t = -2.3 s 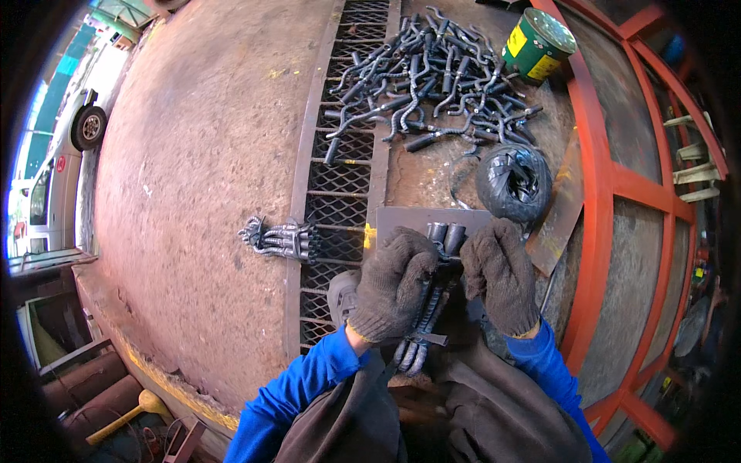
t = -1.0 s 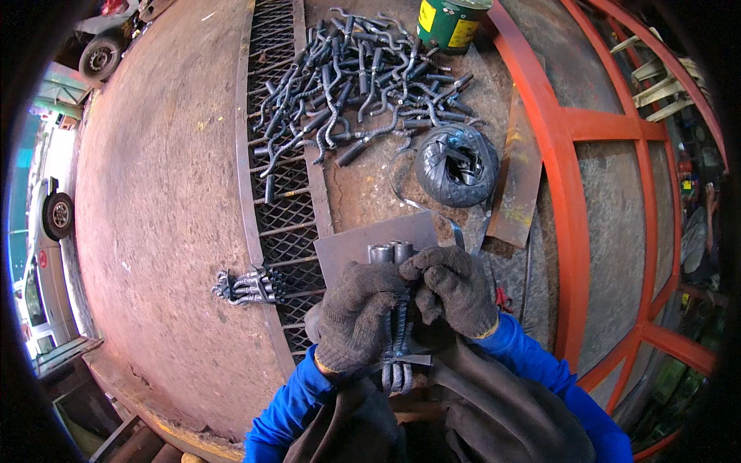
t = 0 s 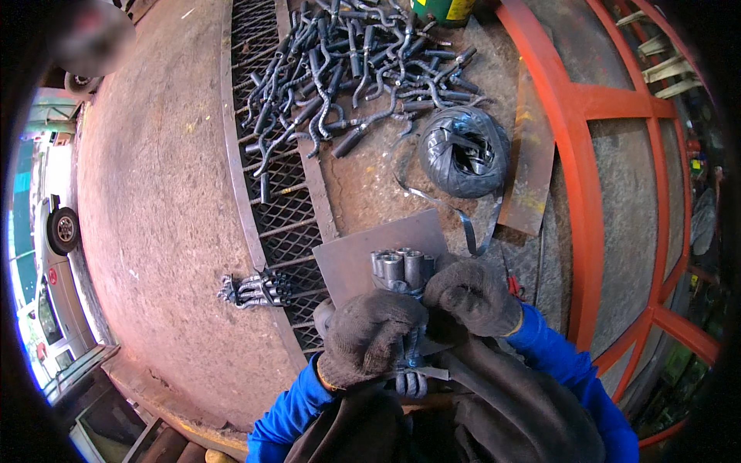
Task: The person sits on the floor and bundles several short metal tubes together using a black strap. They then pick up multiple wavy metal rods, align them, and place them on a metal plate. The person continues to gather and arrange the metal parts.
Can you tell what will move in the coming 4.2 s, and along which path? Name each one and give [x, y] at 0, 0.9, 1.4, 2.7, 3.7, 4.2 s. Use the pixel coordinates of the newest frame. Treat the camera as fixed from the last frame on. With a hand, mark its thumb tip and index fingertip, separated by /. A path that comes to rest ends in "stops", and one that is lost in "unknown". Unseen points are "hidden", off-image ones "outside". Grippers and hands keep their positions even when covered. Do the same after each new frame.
bundle of metal tubes with wavy rods: [405, 295] [390, 296] [402, 296] [406, 292] [427, 291] [396, 291]
black tying strap: [411, 294] [395, 305] [405, 302] [415, 306] [444, 301] [403, 307]
left hand: [401, 332]/[411, 311] [364, 333]/[378, 327] [391, 345]/[407, 330] [402, 351]/[409, 335] [421, 337]/[444, 319] [386, 342]/[405, 328]
right hand: [437, 297]/[423, 285] [439, 311]/[412, 275] [444, 324]/[416, 306] [444, 314]/[443, 286] [467, 308]/[481, 294] [422, 313]/[408, 302]

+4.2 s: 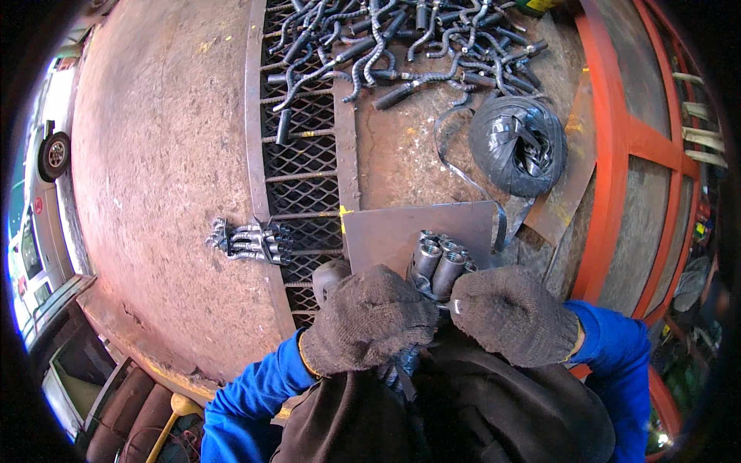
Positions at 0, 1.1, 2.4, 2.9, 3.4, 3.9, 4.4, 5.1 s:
black tying strap: [438, 303] [452, 313] [427, 296] [431, 302] [422, 302] [407, 316] [418, 320] hidden
left hand: [406, 335]/[432, 325] [425, 313]/[426, 315] [427, 343]/[435, 333] [439, 355]/[445, 341] [410, 338]/[425, 329] [395, 368]/[400, 296] [399, 334]/[412, 304] [401, 333]/[414, 342]
right hand: [463, 318]/[446, 301] [478, 323]/[488, 305] [458, 352]/[442, 344] [473, 348]/[463, 338] [457, 328]/[430, 304] [444, 335]/[422, 324] [455, 330]/[442, 331] [456, 339]/[446, 340]

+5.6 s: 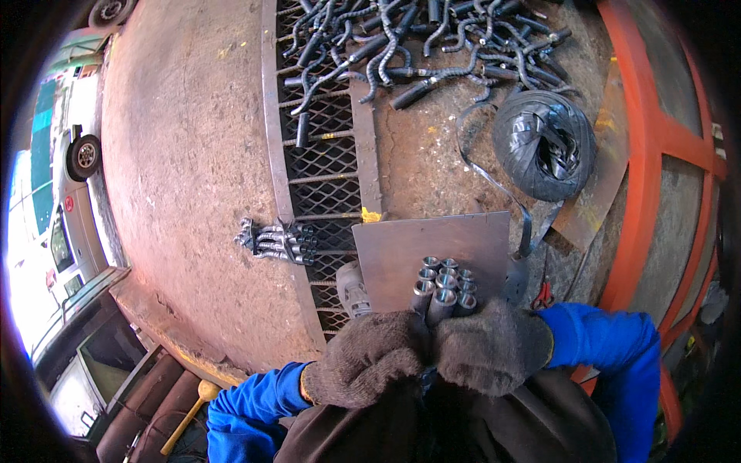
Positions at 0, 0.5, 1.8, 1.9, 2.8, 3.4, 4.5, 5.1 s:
bundle of metal tubes with wavy rods: [442, 301] [449, 308] [435, 309] [433, 310] [435, 301] [433, 291] stops
black tying strap: hidden [441, 332] [438, 316] [436, 317] [438, 314] [443, 325] hidden hidden
left hand: [405, 369]/[417, 365] [434, 378]/[443, 371] [396, 342]/[405, 318] [399, 342]/[410, 318] [419, 335]/[417, 314] [421, 341]/[426, 323] [430, 340]/[440, 311] [413, 337]/[429, 292]
right hand: [461, 377]/[432, 367] [484, 378]/[458, 372] [466, 331]/[461, 309] [463, 329]/[458, 302] [456, 341]/[446, 308] [451, 336]/[450, 323] [448, 328]/[454, 315] [459, 333]/[442, 329]

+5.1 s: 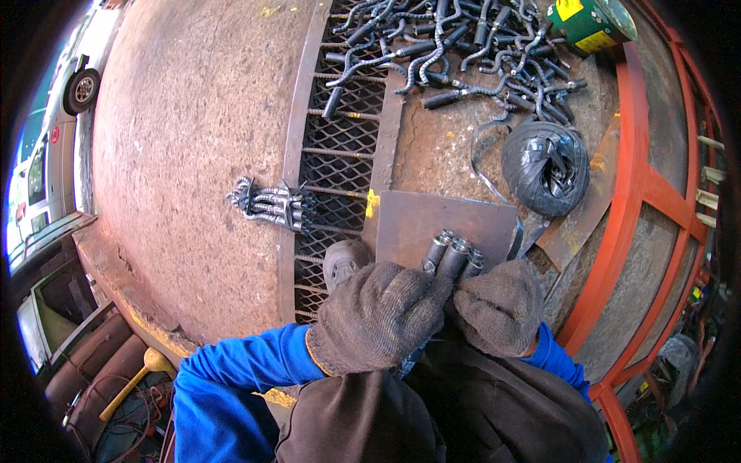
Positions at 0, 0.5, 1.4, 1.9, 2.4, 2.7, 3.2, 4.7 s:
black tying strap: hidden [452, 297] [452, 300] [446, 297] [445, 292] [448, 294] [445, 282] [452, 280]
left hand: [418, 313]/[447, 265] [435, 310]/[451, 278] [440, 321]/[450, 284] [435, 319]/[437, 275] [444, 311]/[440, 299] [443, 311]/[444, 306] [419, 316]/[438, 292] [430, 298]/[434, 291]
right hand: [462, 314]/[453, 304] [463, 317]/[455, 306] [463, 320]/[458, 311] [452, 327]/[454, 302] [446, 310]/[455, 288] [453, 304]/[463, 281] [451, 316]/[450, 296] [454, 316]/[446, 299]

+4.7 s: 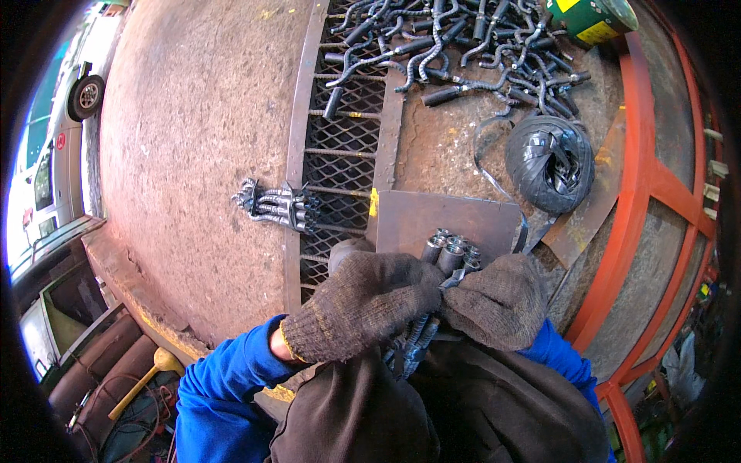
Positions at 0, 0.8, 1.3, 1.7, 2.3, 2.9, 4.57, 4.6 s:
black tying strap: [453, 279] [458, 276] [448, 282] [445, 286] [436, 291] [443, 292] [438, 289] [436, 289]
left hand: [428, 297]/[434, 290] [430, 309]/[445, 277] [424, 309]/[435, 279] [427, 311]/[431, 293] [418, 310]/[425, 285] [435, 309]/[432, 304] [425, 313]/[428, 289] [425, 314]/[428, 289]
right hand: [456, 315]/[446, 298] [455, 312]/[459, 304] [461, 295]/[466, 262] [452, 303]/[453, 273] [452, 300]/[450, 282] [460, 308]/[450, 290] [453, 310]/[443, 298] [452, 309]/[443, 298]

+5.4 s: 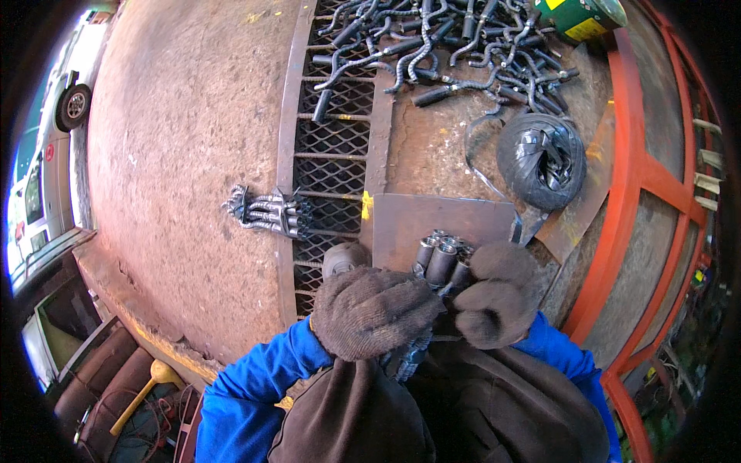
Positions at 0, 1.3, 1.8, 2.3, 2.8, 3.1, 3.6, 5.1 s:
left hand: [395, 325]/[435, 309] [403, 323]/[436, 315] [419, 328]/[448, 317] [424, 323]/[458, 318] [425, 322]/[459, 314] [422, 321]/[453, 308] [422, 325]/[437, 309] [434, 316]/[436, 287]
right hand: [455, 309]/[459, 290] [456, 288]/[458, 275] [477, 291]/[476, 274] [471, 289]/[463, 277] [483, 302]/[457, 291] [474, 304]/[444, 275] [496, 294]/[477, 275] [454, 297]/[454, 280]

